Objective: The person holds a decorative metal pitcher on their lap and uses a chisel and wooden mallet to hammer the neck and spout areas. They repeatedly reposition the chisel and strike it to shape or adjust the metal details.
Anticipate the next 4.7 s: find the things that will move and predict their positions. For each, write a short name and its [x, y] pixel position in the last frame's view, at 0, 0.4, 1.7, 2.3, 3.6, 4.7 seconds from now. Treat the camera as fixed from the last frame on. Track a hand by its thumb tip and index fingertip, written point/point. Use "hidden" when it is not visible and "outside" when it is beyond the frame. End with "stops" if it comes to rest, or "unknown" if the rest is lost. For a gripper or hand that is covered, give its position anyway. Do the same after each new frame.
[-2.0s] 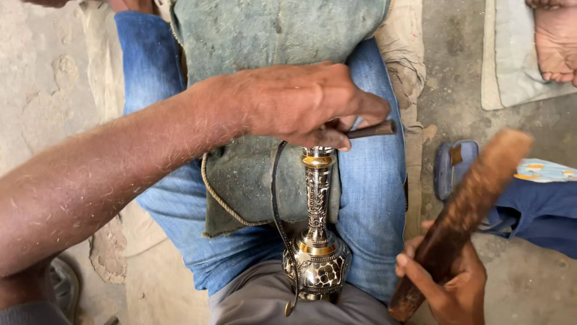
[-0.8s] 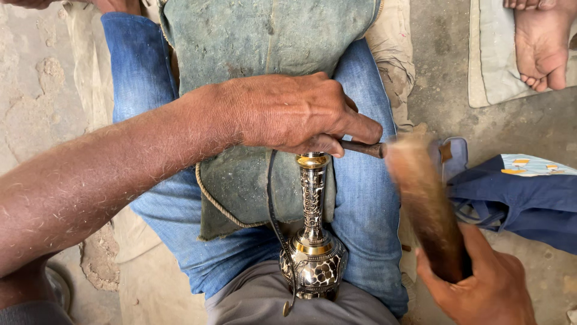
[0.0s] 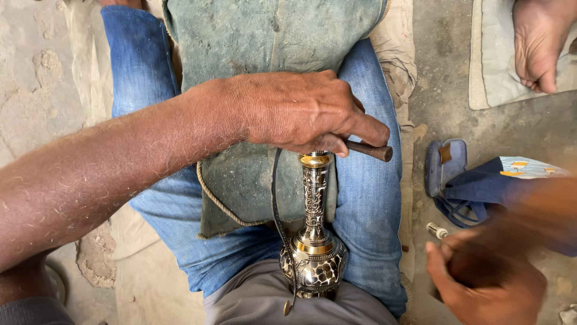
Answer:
engraved metal pitcher: [314, 230] [314, 230] [275, 242] [308, 262] [267, 229] [267, 229]
metal chisel: [361, 148] [356, 158] [194, 247] outside [127, 291] [201, 146]
wooden mallet stick: [505, 230] [424, 225] [340, 253] [325, 261] [391, 242] [344, 146]
left hand: [347, 163]/[382, 146] [348, 176]/[387, 161] [191, 229]/[204, 221] outside [133, 304]/[131, 267] [207, 167]/[201, 131]
right hand: [422, 249]/[451, 230] [402, 264]/[420, 233] [325, 286]/[325, 255] [329, 309]/[317, 259] [366, 264]/[376, 251] [383, 193]/[389, 155]

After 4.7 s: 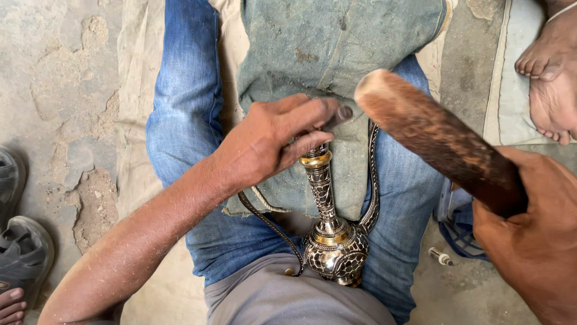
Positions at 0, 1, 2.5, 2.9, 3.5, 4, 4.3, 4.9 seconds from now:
metal chisel: [332, 121] [333, 115] [340, 114] [326, 118] [298, 137] [312, 135] stops
wooden mallet stick: [446, 144] [440, 131] [472, 121] [553, 146] [420, 165] [441, 141] [424, 161] [420, 154]
left hand: [331, 140]/[337, 107] [331, 133]/[343, 94] [335, 131]/[355, 93] [325, 141]/[334, 105] [312, 157]/[301, 140] [315, 154]/[304, 136] [315, 156]/[312, 135] [314, 155]/[314, 132]
right hand: [479, 190]/[496, 156] [487, 177]/[490, 140] [474, 165]/[490, 125] [487, 178]/[505, 160] [494, 209]/[494, 169] [494, 196]/[505, 163] [491, 203]/[499, 165] [482, 195]/[486, 160]

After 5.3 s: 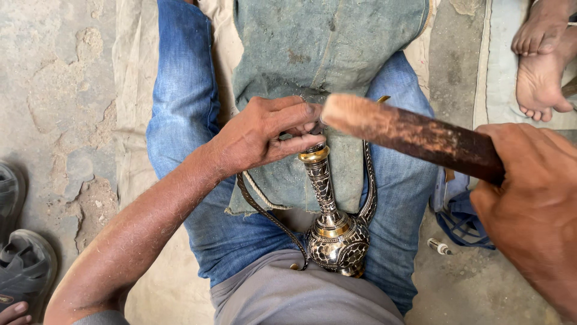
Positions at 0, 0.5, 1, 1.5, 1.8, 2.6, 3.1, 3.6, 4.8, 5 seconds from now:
engraved metal pitcher: [329, 210] [329, 210] [329, 210] [329, 210] [329, 210] [329, 210] [329, 210] [329, 210] [339, 205] [341, 206]
metal chisel: [316, 124] [319, 126] [320, 127] [323, 131] [324, 130] [322, 133] [322, 131] [321, 128] [241, 149] [246, 141]
wooden mallet stick: [419, 137] [426, 129] [563, 129] [431, 142] [459, 122] [498, 119] [527, 113] [484, 114] [405, 228] [390, 238]
left hand: [318, 143]/[321, 118] [317, 145]/[327, 113] [321, 151]/[328, 120] [320, 151]/[328, 121] [321, 149]/[332, 118] [320, 151]/[332, 121] [321, 149]/[335, 118] [317, 146]/[334, 112] [258, 150]/[243, 136] [260, 142]/[247, 132]
right hand: [474, 164]/[479, 138] [474, 165]/[484, 145] [486, 169]/[503, 152] [494, 180]/[495, 150] [481, 168]/[498, 144] [481, 172]/[496, 158] [475, 166]/[492, 149] [483, 156]/[499, 138] [386, 265]/[384, 230] [379, 275]/[378, 241]

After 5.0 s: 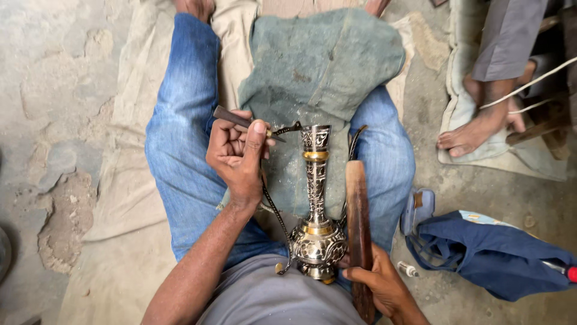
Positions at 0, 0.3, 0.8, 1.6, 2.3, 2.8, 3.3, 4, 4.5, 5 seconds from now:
engraved metal pitcher: [316, 213] [341, 216] [341, 112] stops
metal chisel: [246, 124] [277, 108] [341, 46] [362, 31] [365, 29] [362, 27] [361, 30] [359, 32] [362, 33] [371, 21]
wooden mallet stick: [359, 239] [406, 239] [444, 190] [443, 101] [454, 84] [417, 100] [444, 102] [452, 88] [408, 112] [422, 122]
left hand: [258, 125]/[247, 117] [295, 109]/[285, 108] [345, 64]/[346, 48] [355, 46]/[371, 21] [357, 40]/[373, 23] [354, 38]/[370, 23] [350, 40]/[370, 24] [350, 40]/[374, 26] [353, 39]/[375, 29] [362, 32]/[374, 16]
right hand: [348, 272]/[348, 243] [392, 284]/[387, 253] [423, 232]/[428, 205] [419, 139]/[433, 120] [422, 119]/[433, 102] [411, 129]/[422, 115] [410, 134]/[424, 118] [401, 117]/[417, 107] [397, 138]/[414, 126] [400, 140]/[409, 128]

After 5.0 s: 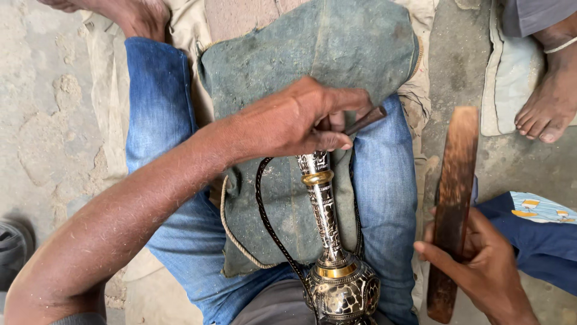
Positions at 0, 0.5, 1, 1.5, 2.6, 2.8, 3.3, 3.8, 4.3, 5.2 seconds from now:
metal chisel: [360, 124] [370, 130] [369, 138] [366, 141] [359, 129] [347, 127] [345, 131] [337, 125] [369, 116] [368, 114]
wooden mallet stick: [453, 214] [501, 206] [438, 199] [495, 205] [428, 154] [491, 138] [518, 135] [528, 112] [500, 112] [522, 127]
left hand: [349, 144]/[364, 112] [359, 152]/[387, 115] [356, 154]/[382, 130] [355, 158]/[383, 129] [349, 150]/[361, 123] [346, 151]/[335, 129] [341, 154]/[328, 135] [339, 149]/[316, 136] [362, 140]/[365, 111] [362, 134]/[360, 114]
right hand: [422, 245]/[435, 218] [443, 224]/[466, 202] [410, 233]/[429, 220] [430, 221]/[446, 206] [464, 190]/[462, 158] [454, 185]/[463, 159] [477, 160]/[488, 133] [482, 132]/[484, 110] [474, 168]/[484, 146] [479, 139]/[487, 110]

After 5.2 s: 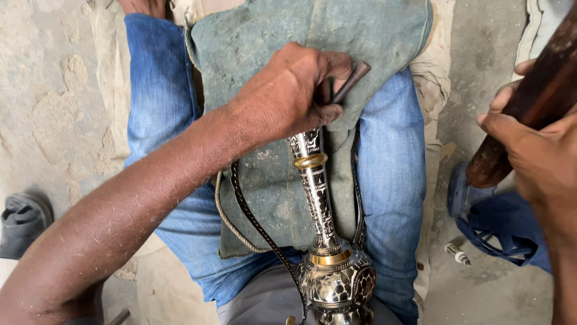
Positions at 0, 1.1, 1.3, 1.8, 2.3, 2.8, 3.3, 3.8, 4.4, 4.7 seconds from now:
engraved metal pitcher: [325, 231] [325, 231] [325, 231] [325, 231] [325, 231] [325, 231] [329, 243] [315, 254] [356, 306] outside
metal chisel: [345, 88] [324, 94] [323, 98] [336, 114] [344, 120] [286, 95] [271, 281] [250, 278] [319, 310] [346, 320]
wooden mallet stick: [532, 104] [534, 66] [542, 64] [526, 101] [452, 127] [533, 137] hidden hidden hidden hidden
left hand: [339, 111]/[336, 88] [326, 122]/[303, 105] [325, 126]/[298, 110] [327, 141]/[335, 102] [334, 142]/[346, 106] [295, 131]/[285, 96] [284, 277]/[290, 252] [254, 257]/[266, 253] [323, 293]/[329, 292] [361, 313]/[353, 311]
right hand: [478, 118]/[490, 83] [509, 127]/[499, 97] [508, 124]/[507, 81] [472, 153]/[495, 115] [479, 169]/[488, 137] [469, 153]/[495, 133] [385, 180]/[391, 169] [381, 274]/[391, 248] outside outside

